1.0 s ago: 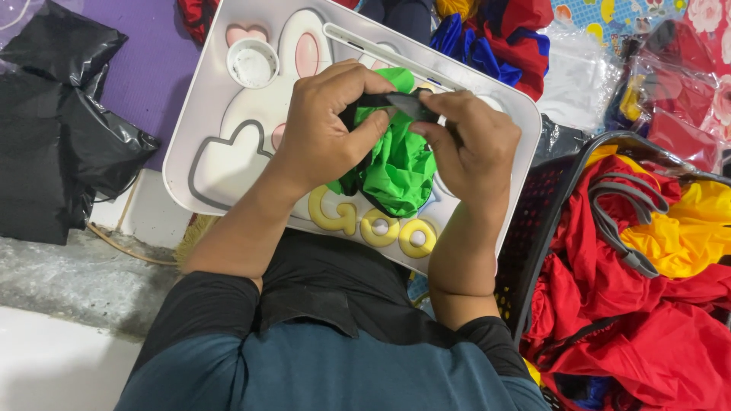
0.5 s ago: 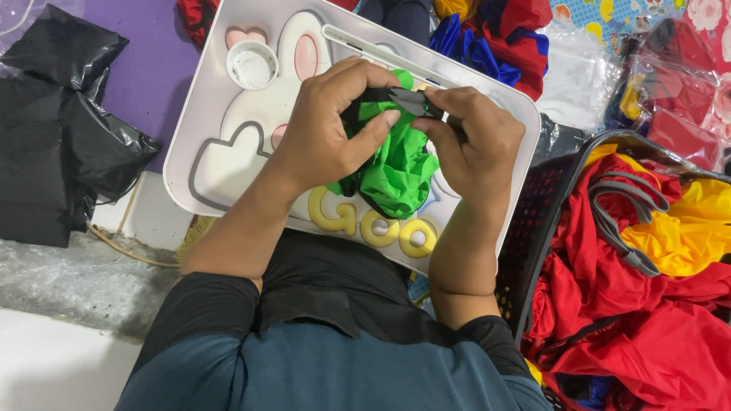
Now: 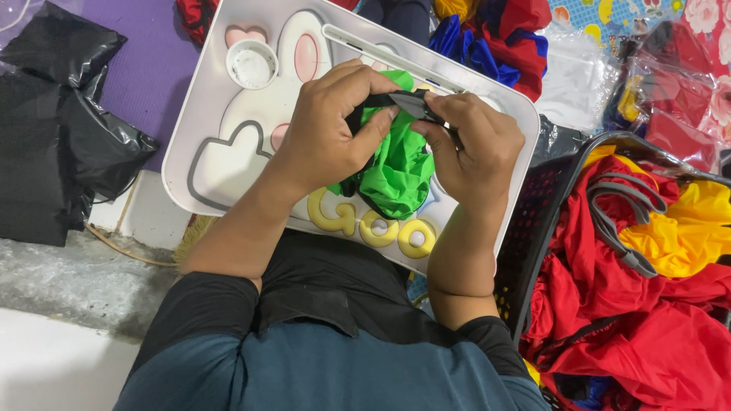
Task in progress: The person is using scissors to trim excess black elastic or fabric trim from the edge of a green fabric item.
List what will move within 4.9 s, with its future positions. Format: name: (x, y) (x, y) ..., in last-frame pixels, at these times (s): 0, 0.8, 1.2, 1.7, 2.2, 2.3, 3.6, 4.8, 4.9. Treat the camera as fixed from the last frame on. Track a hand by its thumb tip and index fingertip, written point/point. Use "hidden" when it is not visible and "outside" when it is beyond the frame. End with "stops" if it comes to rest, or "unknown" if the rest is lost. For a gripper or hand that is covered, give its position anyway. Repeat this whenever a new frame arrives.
green fabric cover with black trim: (394, 160) (392, 163) (386, 163) (385, 164) (384, 164) (384, 164) (399, 158) (386, 108) (385, 109)
black thread snips: (423, 110) (426, 112) (417, 113) (415, 113) (420, 112) (429, 103) (445, 117) (443, 84) (449, 86)
left hand: (392, 111)/(396, 96) (389, 110)/(390, 100) (379, 114)/(385, 101) (383, 116)/(388, 101) (389, 111)/(387, 104) (388, 106)/(391, 93) (400, 93)/(393, 95) (431, 53)/(407, 21) (426, 40)/(410, 10)
right hand: (413, 120)/(434, 104) (419, 125)/(437, 102) (405, 132)/(426, 104) (409, 128)/(424, 106) (416, 121)/(428, 103) (427, 115)/(432, 95) (429, 98)/(421, 101) (425, 50)/(437, 62) (415, 49)/(431, 53)

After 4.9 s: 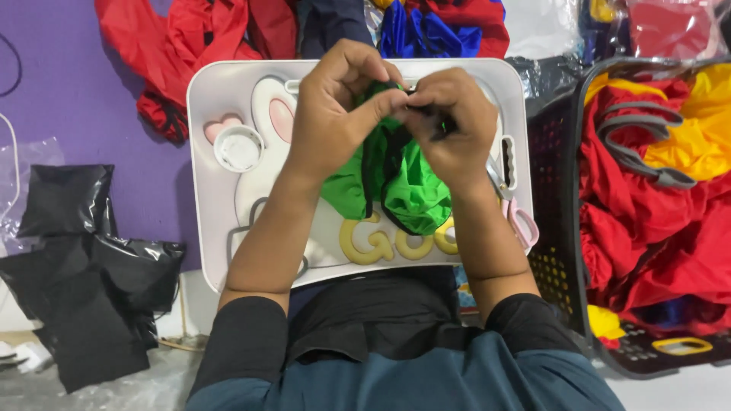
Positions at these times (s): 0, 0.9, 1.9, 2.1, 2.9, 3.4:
green fabric cover with black trim: (391, 169) (380, 169) (375, 174) (376, 174) (403, 147) (306, 87)
black thread snips: (440, 123) (466, 109) (426, 136) (427, 135) (487, 134) (494, 162)
left hand: (403, 95)/(379, 80) (397, 106)/(403, 98) (390, 111)/(386, 104) (391, 111)/(386, 108) (343, 111)/(370, 86) (156, 43)/outside
right hand: (394, 103)/(412, 102) (428, 121)/(436, 91) (409, 145)/(427, 120) (415, 140)/(428, 125) (469, 136)/(485, 112) (481, 168)/(490, 155)

